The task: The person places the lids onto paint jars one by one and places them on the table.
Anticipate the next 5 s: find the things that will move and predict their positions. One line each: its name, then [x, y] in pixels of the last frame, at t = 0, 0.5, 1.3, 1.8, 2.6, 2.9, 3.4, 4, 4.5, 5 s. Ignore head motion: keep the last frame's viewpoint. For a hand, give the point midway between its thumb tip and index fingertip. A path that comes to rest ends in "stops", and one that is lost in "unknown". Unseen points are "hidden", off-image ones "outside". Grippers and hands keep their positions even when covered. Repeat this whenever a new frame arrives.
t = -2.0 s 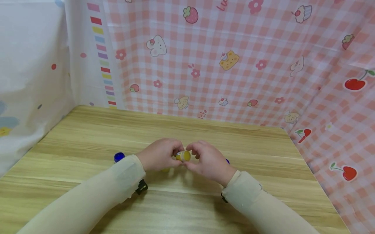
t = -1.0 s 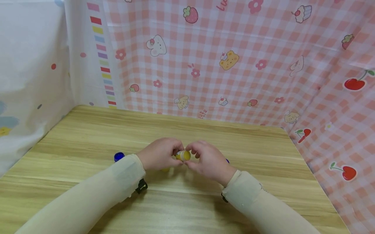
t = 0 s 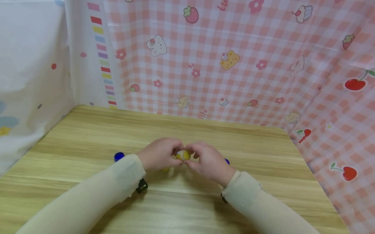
yellow paint jar: [179, 155] [179, 155] [179, 153] [178, 152] [168, 150] [154, 149] [147, 156] [147, 163] stops
yellow jar lid: [186, 155] [186, 155] [185, 153] [183, 151] [171, 149] [155, 146] [148, 154] [147, 160] stops
left hand: [182, 157] [182, 158] [182, 156] [181, 154] [171, 152] [158, 150] [151, 158] [149, 164] stops
right hand: [183, 156] [184, 156] [183, 156] [181, 154] [185, 147] [197, 141] [221, 131] [232, 130] stops

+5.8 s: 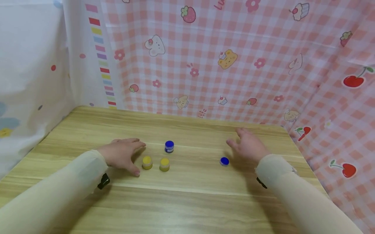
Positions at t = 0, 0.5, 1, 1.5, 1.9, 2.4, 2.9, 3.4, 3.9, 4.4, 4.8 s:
blue paint jar: [120, 158] [120, 158] [120, 158] [120, 158] [120, 158] [121, 159] [121, 158] [122, 159] [122, 159] [124, 154] [132, 146]
blue jar lid: [224, 161] [224, 161] [224, 161] [224, 161] [224, 161] [224, 162] [221, 162] [221, 162] [221, 161] [222, 160] [213, 153]
left hand: [145, 157] [137, 152] [128, 152] [125, 152] [126, 157] [128, 161] [128, 162] [128, 162] [128, 162] [131, 157] [138, 148]
right hand: [228, 134] [222, 145] [220, 156] [220, 161] [221, 161] [221, 162] [223, 163] [224, 162] [222, 162] [222, 160] [210, 155]

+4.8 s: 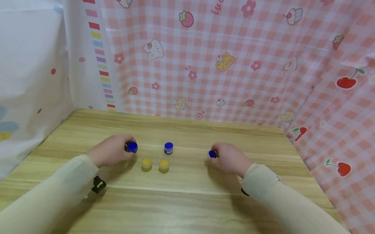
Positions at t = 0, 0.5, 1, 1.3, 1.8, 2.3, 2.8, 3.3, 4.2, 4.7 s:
blue paint jar: [131, 148] [147, 144] [168, 147] [175, 149] [178, 151] stops
blue jar lid: [212, 154] [200, 150] [189, 149] [187, 148] [185, 149] stops
left hand: [137, 149] [152, 146] [170, 149] [177, 151] [181, 153] stops
right hand: [209, 155] [197, 152] [186, 150] [184, 150] stops

